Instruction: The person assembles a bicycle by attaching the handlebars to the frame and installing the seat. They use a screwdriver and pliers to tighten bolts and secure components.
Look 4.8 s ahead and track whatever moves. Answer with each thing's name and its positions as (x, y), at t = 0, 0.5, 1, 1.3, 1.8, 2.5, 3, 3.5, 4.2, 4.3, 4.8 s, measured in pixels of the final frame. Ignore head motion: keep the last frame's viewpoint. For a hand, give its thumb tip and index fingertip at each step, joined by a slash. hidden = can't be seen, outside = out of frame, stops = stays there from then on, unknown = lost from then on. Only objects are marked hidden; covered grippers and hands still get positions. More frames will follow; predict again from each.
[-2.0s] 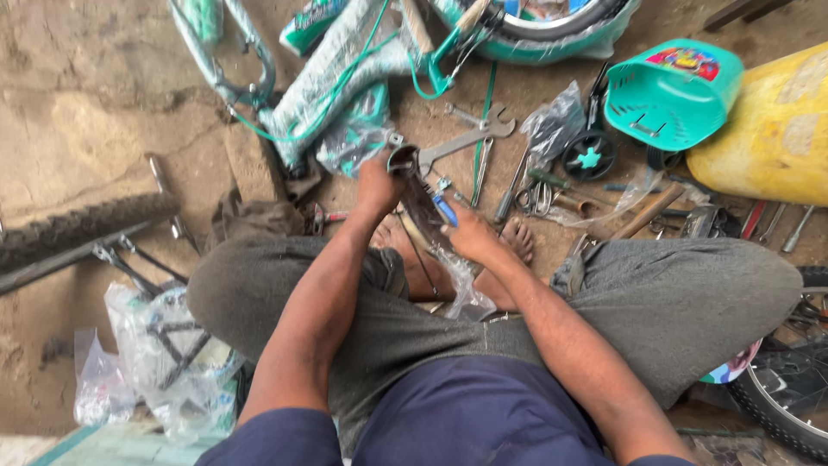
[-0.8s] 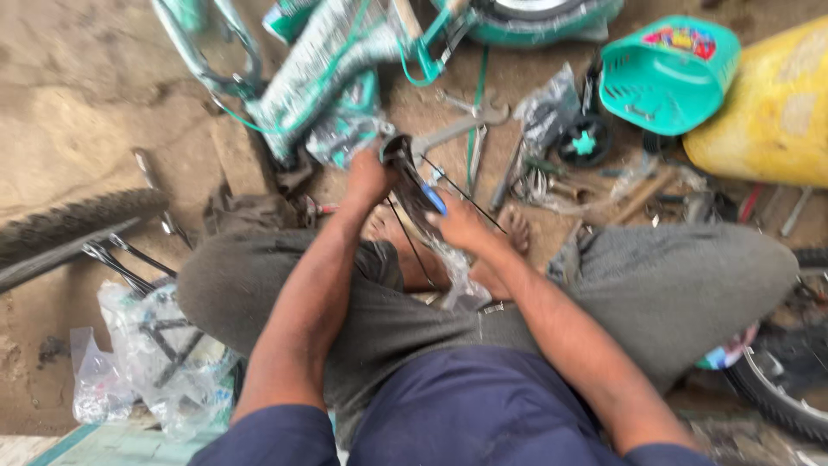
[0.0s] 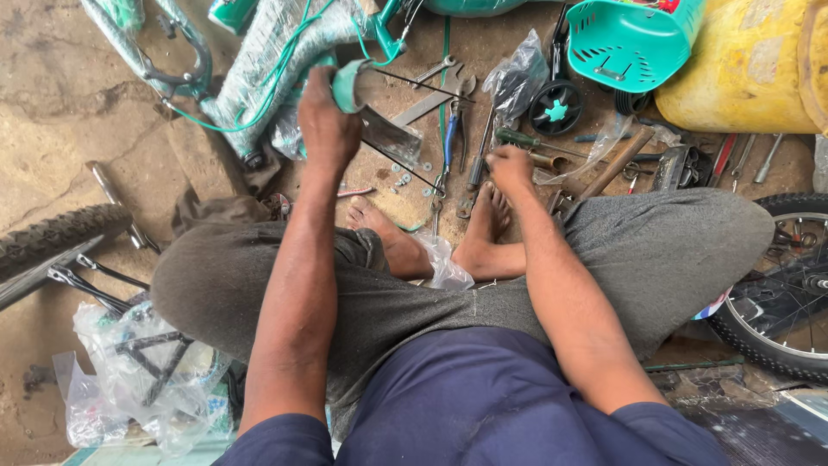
teal mudguard with wire stays: (375, 119) (439, 110) (497, 80) (506, 86) (536, 53) (446, 141) (455, 153) (453, 146) (429, 134) (406, 106) (417, 102)
small silver wrench: hidden hidden hidden hidden (515, 161) (526, 243) (569, 298) (482, 258) (517, 233) hidden hidden
left hand: (356, 82)/(338, 68) (455, 149)/(407, 72) (507, 129)/(484, 99) (496, 135)/(491, 104) (536, 115)/(531, 80) (459, 269)/(459, 257) (450, 254)/(465, 225) (453, 259)/(468, 226) (459, 247)/(459, 225) (443, 183)/(432, 166) (457, 157)/(442, 136)
right hand: (488, 155)/(490, 151) (503, 179)/(506, 164) (483, 196)/(500, 173) (513, 194)/(514, 181) (523, 172)/(518, 175) (553, 253)/(548, 232) (561, 309)/(566, 299) (509, 273)/(490, 255) (564, 231)/(557, 203) (681, 114)/(677, 102) (518, 145)/(541, 111)

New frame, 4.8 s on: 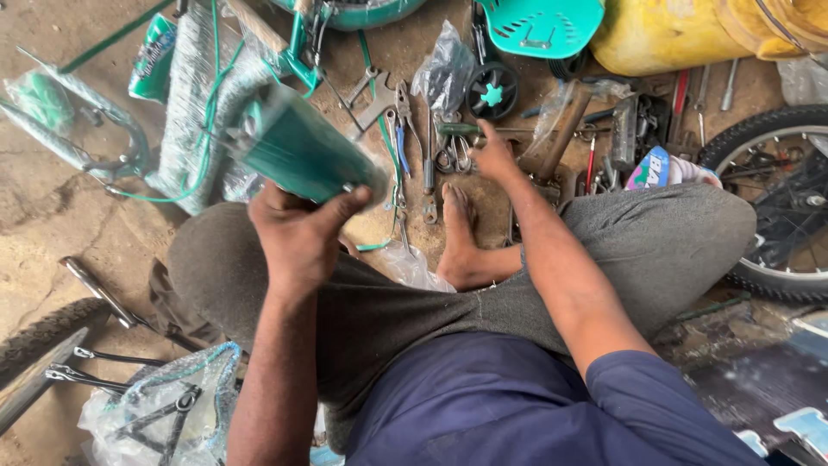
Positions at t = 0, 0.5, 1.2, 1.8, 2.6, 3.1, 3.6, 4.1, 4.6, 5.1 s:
teal mudguard with wire stays: (308, 153) (331, 161) (312, 179) (323, 200) (350, 196) (352, 187) (363, 187) (369, 181) (379, 185) (385, 180)
red screwdriver: (591, 162) (591, 162) (591, 162) (587, 172) (665, 292) (506, 296) (528, 282) (532, 267) (548, 269) (553, 265)
round cartoon-printed wheel cover: (670, 175) (670, 175) (687, 223) (647, 232) (593, 260) hidden hidden hidden hidden hidden
left hand: (365, 194)/(344, 178) (377, 201)/(358, 178) (342, 205)/(320, 181) (361, 235)/(336, 196) (396, 228)/(378, 217) (389, 219)/(374, 214) (398, 218)/(387, 214) (405, 216)/(390, 208) (413, 220)/(398, 211) (414, 215)/(399, 208)
right hand: (467, 153)/(479, 116) (446, 176)/(459, 162) (614, 200)/(611, 191) (587, 179)/(593, 176) (718, 296)/(693, 273) (556, 363)/(555, 317) (606, 340)/(566, 324) (576, 338)/(573, 291) (615, 336)/(589, 300) (596, 304)/(582, 280)

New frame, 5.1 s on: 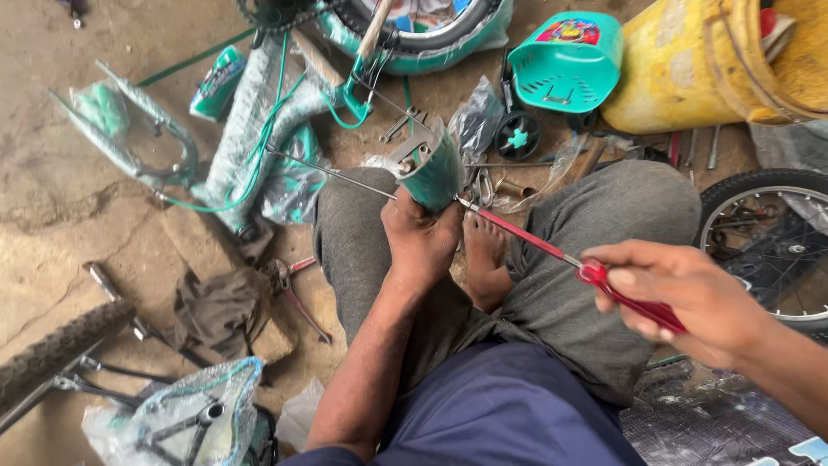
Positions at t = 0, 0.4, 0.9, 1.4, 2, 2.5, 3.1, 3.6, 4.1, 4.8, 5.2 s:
teal mudguard with wire stays: (431, 168) (437, 174) (429, 178) (426, 169) (431, 173) (408, 179) (421, 192) (423, 195) (420, 199) (426, 206) (414, 212)
red screwdriver: (569, 259) (567, 253) (561, 247) (559, 247) (561, 257) (547, 250) (553, 279) (549, 281) (546, 283) (551, 275) (552, 278)
left hand: (452, 201)/(441, 193) (460, 200)/(447, 188) (453, 198)/(435, 188) (447, 195)/(433, 188) (451, 198)/(437, 188) (446, 214)/(424, 195) (449, 218)/(437, 211) (445, 223)/(439, 213) (445, 225)/(443, 221) (451, 225)/(443, 221) (444, 232)/(440, 222)
right hand: (611, 284)/(596, 269) (603, 268)/(588, 252) (607, 276)/(614, 248) (606, 279)/(592, 241) (601, 284)/(567, 262) (593, 302)/(583, 249) (590, 332)/(593, 284) (584, 331)/(587, 288) (614, 350)/(596, 304) (626, 320)/(591, 292) (631, 330)/(594, 298)

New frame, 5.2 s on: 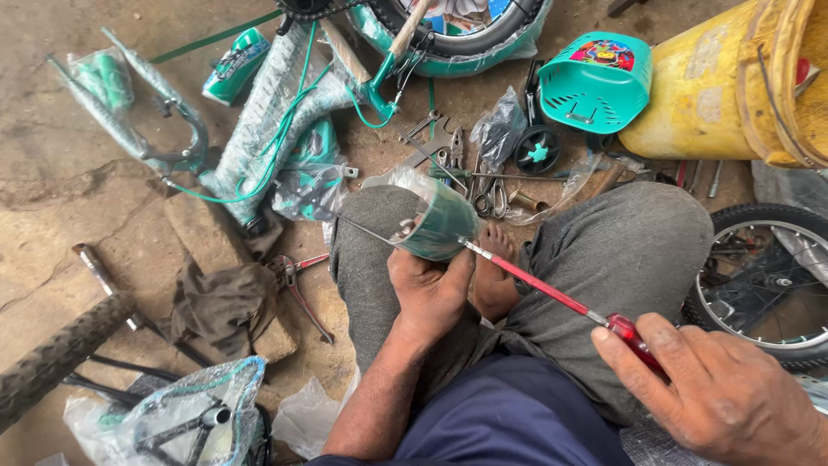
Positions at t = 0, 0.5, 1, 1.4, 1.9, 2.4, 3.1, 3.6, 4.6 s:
teal mudguard with wire stays: (437, 220) (418, 213) (487, 245) (462, 223) (458, 234) (550, 279) (532, 279) (520, 282) (545, 298)
small silver wrench: hidden hidden hidden (502, 199) (636, 211) (512, 216) (561, 190) (602, 168) (517, 216)
red screwdriver: (576, 307) (549, 309) (560, 313) stops
left hand: (465, 244)/(463, 233) (446, 234)/(440, 227) (484, 296)/(480, 262) (479, 253)/(437, 174) (394, 187)/(374, 139) (510, 202)/(517, 148) (504, 193)/(520, 166) (480, 187)/(512, 180) (509, 191)/(525, 177)
right hand: (639, 363)/(607, 328) (597, 335)/(569, 299) (546, 215)/(532, 185) (504, 206)/(488, 209) (691, 221)/(685, 205) (549, 219)/(540, 211) (559, 208)/(548, 207) (612, 194)/(597, 172) (530, 222)/(530, 203)

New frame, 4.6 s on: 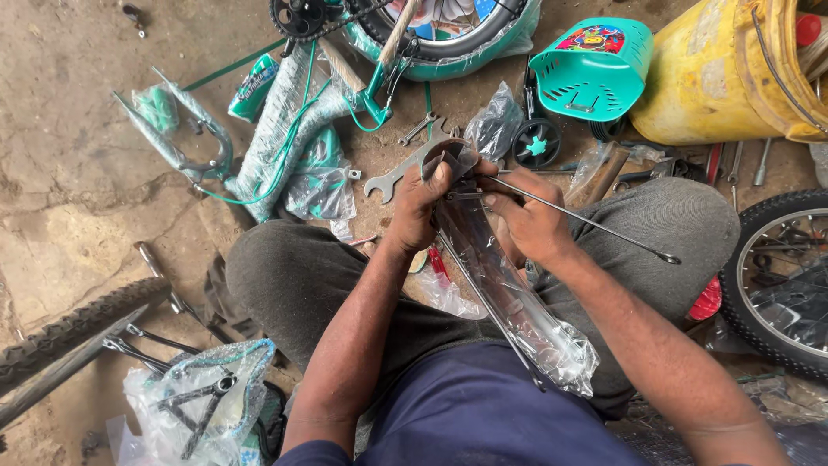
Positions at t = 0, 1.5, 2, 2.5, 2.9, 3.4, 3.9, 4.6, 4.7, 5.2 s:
teal mudguard with wire stays: (492, 269) (488, 271) (484, 264) (474, 254) (469, 248) (472, 228) (496, 262) (490, 270) (483, 266) (490, 253)
small silver wrench: (476, 194) (500, 196) (477, 207) (470, 215) (464, 227) (454, 244) (493, 218) (471, 220) (472, 226) (457, 263)
left hand: (443, 167)/(473, 155) (449, 174)/(470, 154) (445, 173)/(467, 153) (448, 178)/(465, 157) (455, 176)/(467, 155) (460, 181)/(470, 163) (452, 177)/(464, 154) (459, 183)/(473, 174) (459, 184)/(467, 167) (462, 182)/(469, 165)
right hand: (489, 199)/(487, 181) (505, 200)/(518, 169) (487, 208)/(490, 206) (469, 234)/(486, 224) (488, 235)/(484, 215) (450, 256)/(450, 245) (510, 225)/(502, 224) (487, 226)/(496, 231) (488, 234)/(496, 235) (447, 289)/(450, 276)

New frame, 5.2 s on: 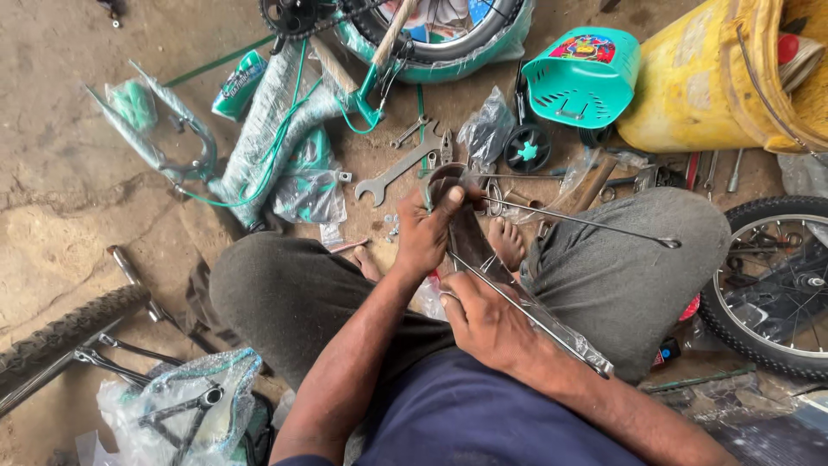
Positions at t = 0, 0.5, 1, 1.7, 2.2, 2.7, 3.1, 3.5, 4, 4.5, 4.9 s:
teal mudguard with wire stays: (485, 259) (495, 259) (406, 216) (385, 195) (489, 119) (389, 114) (382, 107) (372, 128) (363, 128) (402, 159) (411, 170)
small silver wrench: (453, 269) (448, 249) (496, 169) (466, 192) hidden hidden hidden hidden hidden hidden hidden
long green-handled screwdriver: (505, 176) (505, 176) (505, 176) (505, 176) (505, 176) (505, 176) (489, 172) (499, 167) (404, 107) (490, 116) (504, 108)
clear plastic wrapper strip: (576, 172) (576, 172) (576, 172) (576, 172) (576, 172) (576, 172) (576, 172) (587, 177) (473, 125) (460, 108) (460, 108)
left hand: (458, 187)/(465, 170) (456, 184)/(466, 179) (348, 152)/(346, 133) (262, 161)/(269, 166) (407, 183)/(382, 156) (422, 150)/(422, 138) (416, 137)/(419, 120) (362, 100)/(383, 134) (378, 118)/(391, 128) (403, 135)/(421, 144) (415, 140)/(431, 168)
right hand: (443, 295)/(446, 282) (428, 293)/(430, 284) (495, 199)/(494, 192) (462, 202)/(478, 186) (512, 122)/(494, 114) (515, 134)/(506, 149) (502, 182)/(498, 187) (523, 165)/(520, 169) (565, 83)/(547, 89) (463, 179)/(459, 163) (461, 183)/(462, 169)

